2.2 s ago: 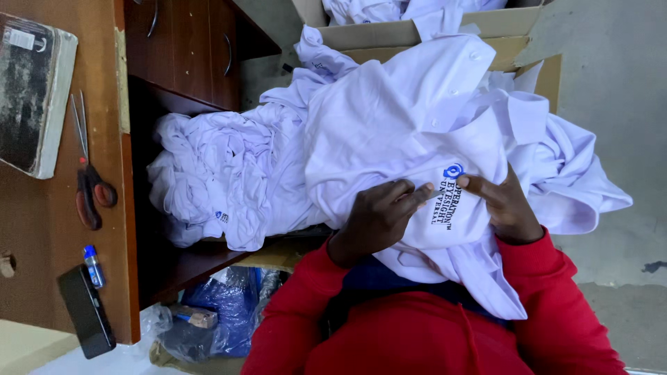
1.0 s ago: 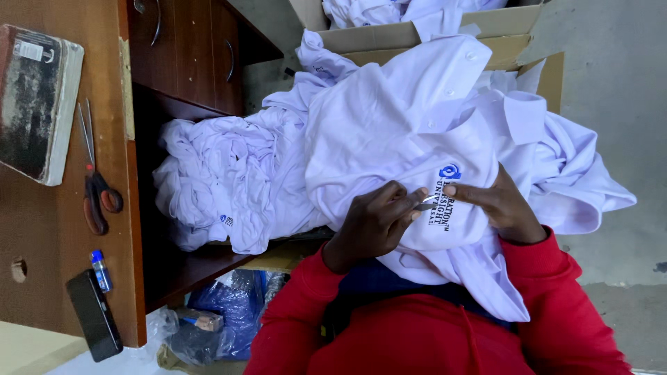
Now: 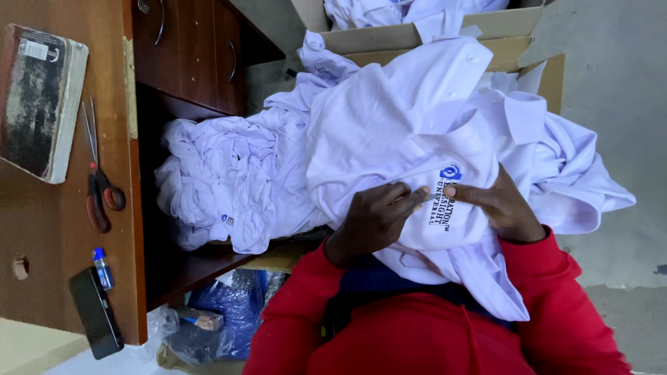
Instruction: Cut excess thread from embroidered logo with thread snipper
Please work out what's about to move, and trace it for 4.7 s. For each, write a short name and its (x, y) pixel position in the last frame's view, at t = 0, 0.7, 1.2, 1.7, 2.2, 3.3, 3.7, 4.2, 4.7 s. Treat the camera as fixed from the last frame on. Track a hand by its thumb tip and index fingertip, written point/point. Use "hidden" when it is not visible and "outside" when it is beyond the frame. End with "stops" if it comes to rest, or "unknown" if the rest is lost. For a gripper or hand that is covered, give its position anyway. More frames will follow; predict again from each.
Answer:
small metal thread snipper: (423, 199) (421, 212) (418, 212) (427, 206) (427, 205) (419, 212) stops
left hand: (417, 206)/(426, 197) (416, 220)/(424, 201) (414, 218)/(423, 203) (416, 216)/(425, 210) (413, 213)/(425, 204) (418, 218)/(424, 198) stops
right hand: (450, 193)/(445, 153) (464, 191)/(453, 167) (466, 188)/(454, 167) (448, 199)/(438, 158) (444, 197)/(437, 156) (444, 208)/(432, 178) (445, 208)/(432, 176) stops

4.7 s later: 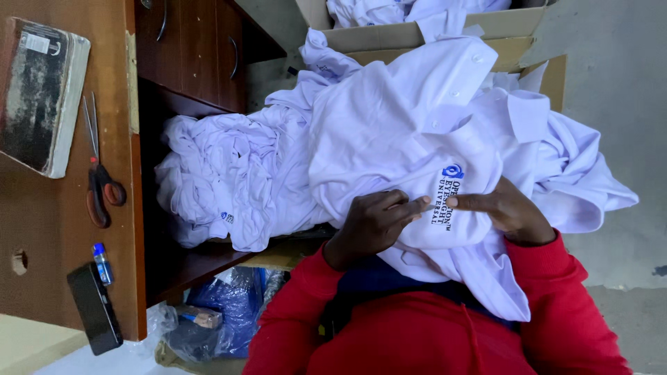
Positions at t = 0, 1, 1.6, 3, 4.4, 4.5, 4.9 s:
right hand: (447, 204)/(434, 169) (469, 195)/(455, 185) (471, 197)/(459, 178) (446, 200)/(434, 173) (447, 201)/(434, 170) (449, 205)/(437, 174) (447, 229)/(433, 192)

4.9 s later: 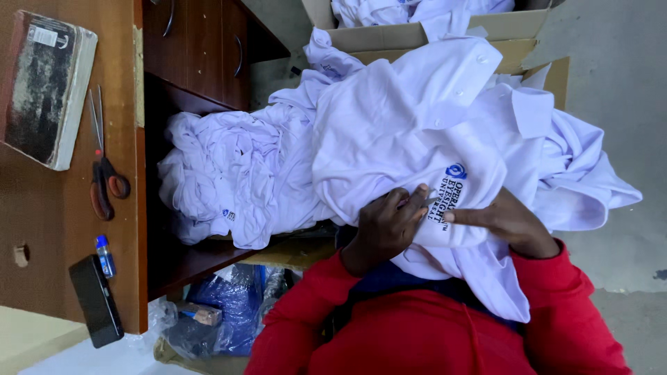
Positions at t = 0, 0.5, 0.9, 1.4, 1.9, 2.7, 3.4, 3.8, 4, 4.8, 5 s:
small metal thread snipper: (427, 203) (424, 217) (423, 218) (425, 218) (428, 217) (430, 212) (422, 223) (421, 224) (423, 224) (426, 224) (427, 220)
left hand: (427, 210)/(427, 186) (420, 224)/(430, 204) (419, 223)/(429, 207) (418, 225)/(430, 204) (421, 224)/(433, 206) (422, 216)/(434, 204) (416, 229)/(427, 209) (416, 229)/(427, 210) (418, 231)/(429, 211) (422, 229)/(432, 210) (419, 222)/(432, 212)
right hand: (450, 225)/(436, 188) (454, 209)/(444, 181) (456, 211)/(443, 183) (457, 212)/(442, 186) (458, 213)/(445, 184) (457, 211)/(443, 186) (476, 221)/(466, 199) stops

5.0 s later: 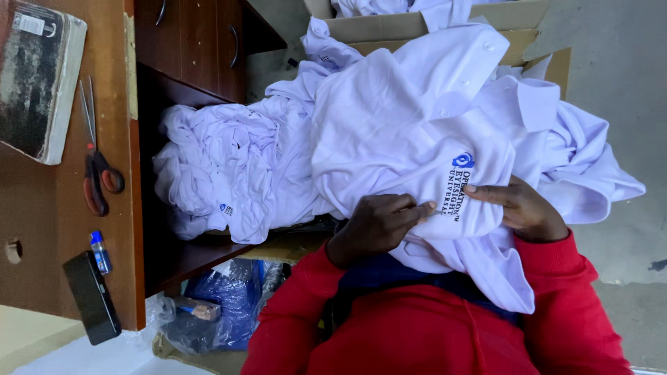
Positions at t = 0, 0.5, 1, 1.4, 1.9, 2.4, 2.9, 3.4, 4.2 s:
small metal thread snipper: (429, 213) (431, 207) (432, 202) (423, 204) (441, 237) (441, 236) (444, 233) (426, 227) (431, 222)
left hand: (421, 214)/(435, 204) (422, 212)/(435, 200) (430, 206)/(438, 187) (424, 217)/(428, 194) (444, 247)/(438, 225) (446, 246)/(441, 230) (446, 243)/(446, 226) (428, 237)/(423, 220) (432, 231)/(425, 214)
right hand: (476, 213)/(470, 192) (473, 198)/(460, 176) (467, 198)/(453, 168) (468, 194)/(457, 170) (464, 202)/(450, 184) (461, 201)/(448, 180) (460, 199)/(447, 180) (475, 206)/(465, 184) (477, 220)/(471, 193)

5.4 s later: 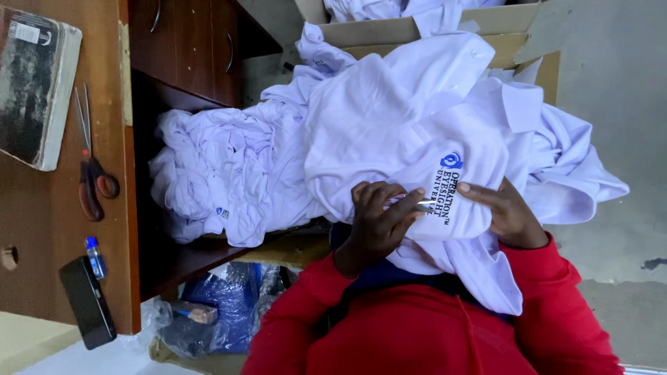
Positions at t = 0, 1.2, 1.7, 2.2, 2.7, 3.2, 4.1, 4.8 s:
left hand: (421, 214)/(425, 190) (420, 213)/(426, 194) (419, 208)/(425, 190) (418, 212)/(424, 192) (423, 210)/(425, 186) (424, 221)/(424, 201) stops

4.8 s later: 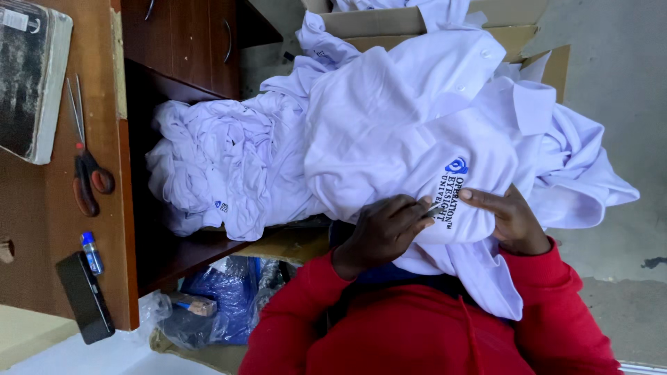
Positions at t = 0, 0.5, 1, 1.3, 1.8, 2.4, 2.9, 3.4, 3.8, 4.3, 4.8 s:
small metal thread snipper: (430, 209) (431, 208) (427, 208) (428, 207) (431, 203) (429, 200) (429, 197) stops
left hand: (433, 217)/(432, 207) (432, 216)/(431, 205) (430, 216)/(433, 198) (429, 216)/(431, 200) (427, 211)/(430, 202) (426, 208)/(430, 200) (427, 208)/(431, 189) stops

